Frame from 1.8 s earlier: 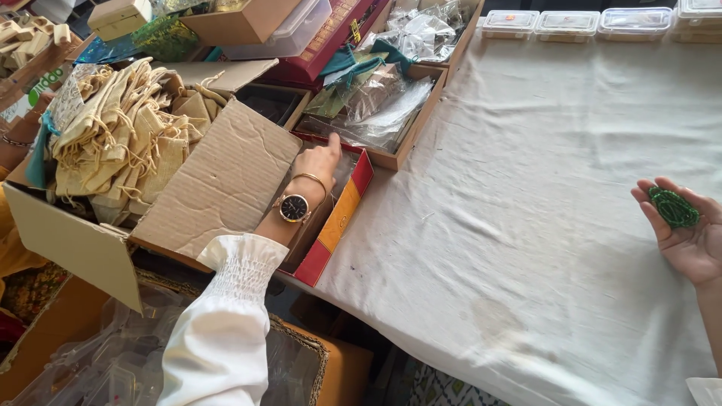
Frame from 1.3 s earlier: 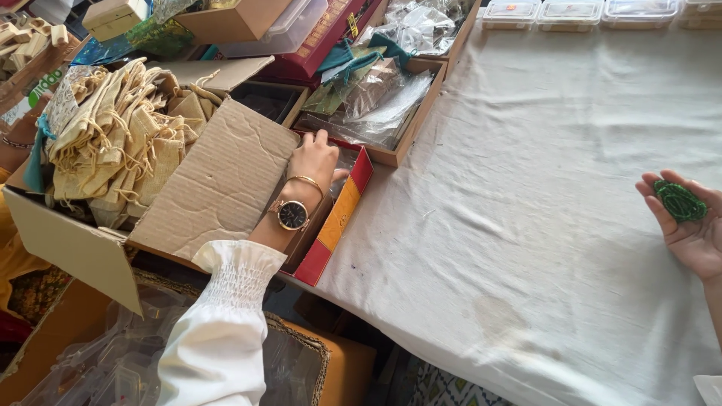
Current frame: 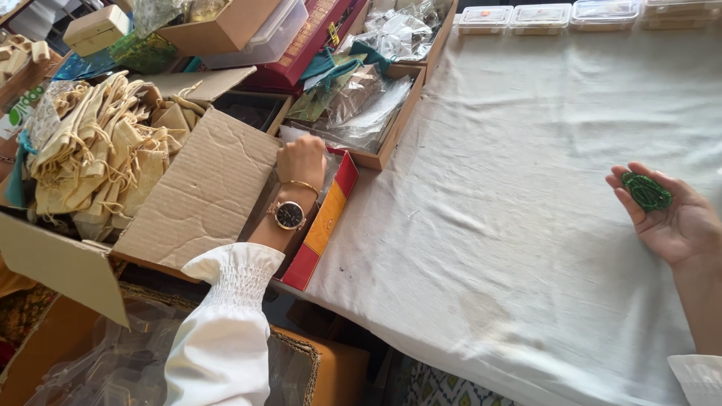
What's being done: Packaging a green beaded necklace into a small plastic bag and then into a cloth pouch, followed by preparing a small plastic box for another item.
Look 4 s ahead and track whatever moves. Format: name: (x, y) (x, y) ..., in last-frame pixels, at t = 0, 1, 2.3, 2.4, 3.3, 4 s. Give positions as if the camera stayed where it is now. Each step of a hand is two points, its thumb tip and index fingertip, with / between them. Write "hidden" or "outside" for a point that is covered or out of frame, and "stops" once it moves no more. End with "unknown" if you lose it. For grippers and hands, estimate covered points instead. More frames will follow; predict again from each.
green beaded necklace: (646, 191) (661, 190) (664, 189) (663, 184) (629, 190) (635, 192)
small clear zip bag: hidden hidden hidden (375, 128) (577, 221) (577, 221)
larger clear zip bag with red line: (300, 136) (593, 182) (618, 171) (617, 169) (489, 177) (309, 153)
left hand: (320, 151)/(315, 153) (579, 157)/(562, 145) (313, 124)/(310, 114) (377, 113)/(372, 87) (507, 148)/(505, 98) (293, 176)/(293, 170)
right hand: (660, 173)/(632, 168) (689, 156)/(642, 160) (662, 168)/(652, 159) (664, 168)/(654, 160) (633, 170)/(611, 166) (633, 176)/(619, 168)

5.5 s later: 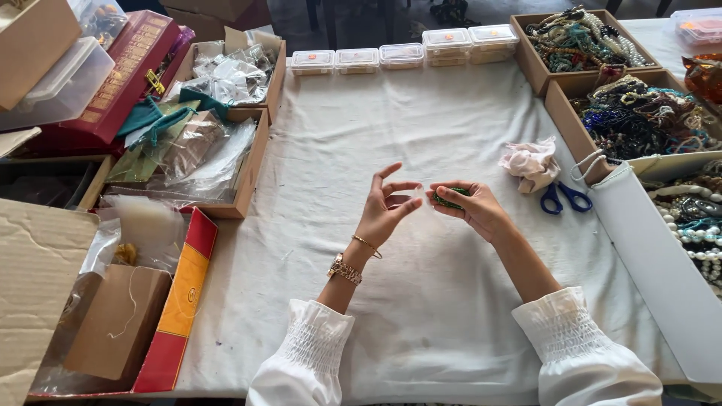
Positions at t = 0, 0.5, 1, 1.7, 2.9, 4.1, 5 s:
left hand: (419, 200)/(402, 166) (416, 197)/(405, 179) (424, 200)/(413, 186) (441, 223)/(422, 179) (438, 221)/(425, 178) (432, 210)/(427, 191) (424, 201)/(416, 195)
right hand: (443, 187)/(434, 183) (440, 194)/(433, 190) (436, 197)/(433, 189) (450, 180)/(438, 180) (434, 202)/(433, 195) (437, 198)/(435, 196) (424, 209)/(426, 204)

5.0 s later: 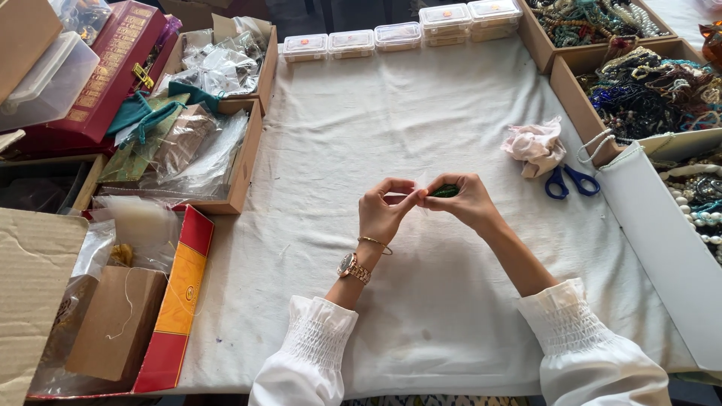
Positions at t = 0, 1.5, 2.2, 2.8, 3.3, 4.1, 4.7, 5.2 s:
small clear zip bag: (419, 195) (426, 194) (426, 193) (432, 195) (434, 194) (432, 191) (430, 190) (427, 187)
left hand: (421, 192)/(413, 185) (440, 211)/(422, 169) (443, 219)/(413, 160) (448, 222)/(425, 165) (447, 220)/(428, 166) (446, 213)/(422, 162) (445, 209)/(417, 161) (444, 206)/(416, 161)
right hand: (421, 199)/(424, 194) (437, 186)/(433, 182) (442, 184)/(437, 178) (445, 181)/(445, 159) (444, 191)/(448, 153) (440, 187)/(451, 147) (448, 186)/(448, 152) (442, 185)/(448, 159)

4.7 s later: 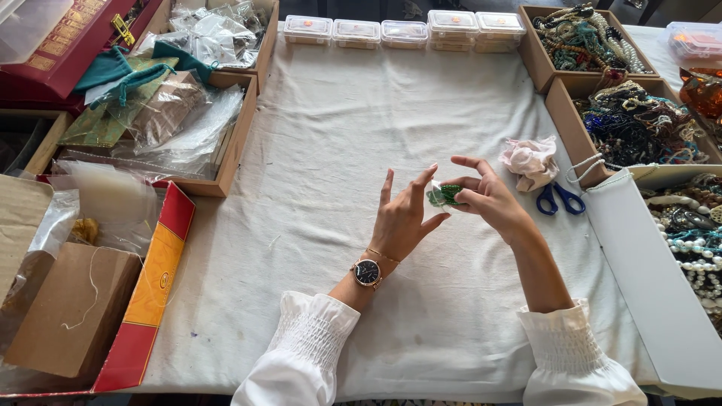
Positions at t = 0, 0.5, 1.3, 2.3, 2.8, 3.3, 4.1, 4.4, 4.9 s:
green beaded necklace: (447, 194) (444, 192) (440, 192) (422, 191) (435, 188) (430, 188) (440, 197) (433, 200) (419, 213)
small clear zip bag: (437, 195) (436, 193) (433, 193) (422, 188) (436, 185) (433, 183) (440, 193) (433, 194) (421, 206)
left hand: (450, 216)/(431, 165) (451, 214)/(432, 165) (452, 211)/(430, 168) (445, 200)/(414, 161) (435, 194)/(408, 156) (432, 196)/(429, 185) (430, 193)/(426, 189) (427, 192)/(425, 189) (422, 201)/(420, 183)
right hand: (455, 193)/(457, 160) (450, 192)/(456, 166) (442, 189)/(459, 162) (440, 187)/(444, 172) (454, 178)/(453, 171) (463, 177)/(462, 168) (464, 179)/(465, 165) (457, 177)/(460, 160) (499, 170)/(512, 148)

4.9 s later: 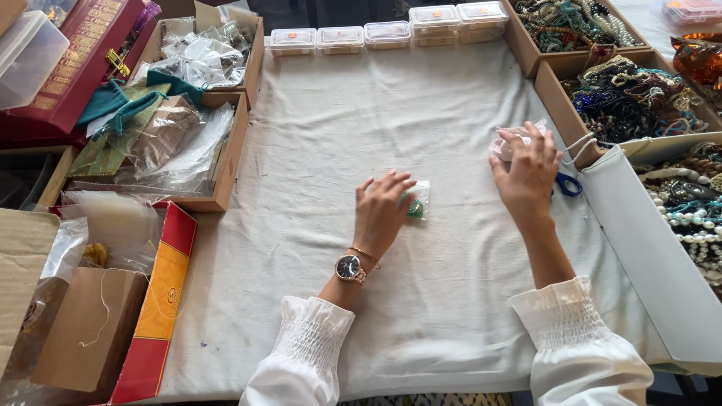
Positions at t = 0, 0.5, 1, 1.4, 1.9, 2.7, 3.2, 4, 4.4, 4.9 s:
green beaded necklace: (414, 209) (410, 206) (418, 199) (420, 196) (420, 203) (423, 193) (421, 197) (419, 193) (422, 193) (398, 193)
small clear zip bag: (415, 202) (410, 201) (418, 195) (420, 190) (420, 195) (423, 188) (422, 189) (420, 185) (421, 186) (400, 187)
left hand: (415, 197)/(411, 180) (405, 194)/(386, 174) (409, 186)/(400, 167) (412, 183)/(405, 175) (416, 185)/(413, 185) (413, 185)/(411, 181) (412, 184)/(409, 181) (409, 182)/(383, 168) (412, 186)/(401, 168) (408, 198)/(382, 154)
right hand: (490, 159)/(500, 135) (479, 167)/(486, 150) (434, 192)/(436, 186) (435, 181)/(436, 176) (433, 183)/(429, 176) (431, 183)/(428, 176) (430, 185)/(427, 181) (431, 186)/(428, 183) (433, 176)/(428, 177) (468, 154)/(470, 144)

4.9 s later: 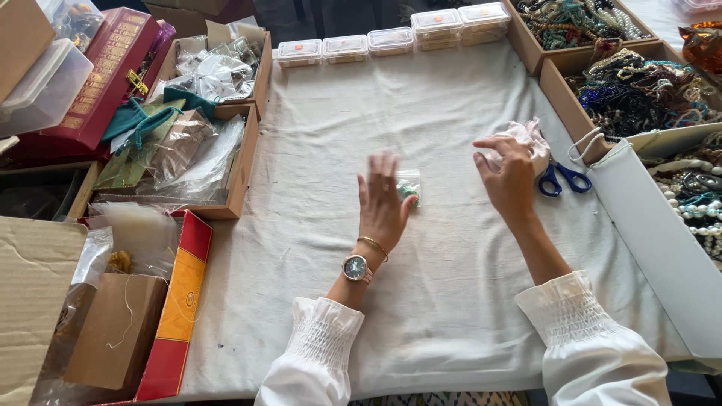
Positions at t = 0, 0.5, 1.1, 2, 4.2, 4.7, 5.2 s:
green beaded necklace: (407, 194) (412, 199) (435, 223) (407, 169) stops
small clear zip bag: (408, 188) (412, 192) (433, 216) (408, 172) stops
left hand: (417, 199)/(390, 157) (485, 275)/(447, 203) (479, 270)/(473, 242) (430, 213)/(421, 205) unknown
right hand: (476, 153)/(478, 144) (443, 183)/(435, 172) (438, 203)/(435, 190) (444, 188)/(442, 168) (422, 201)/(417, 183) stops

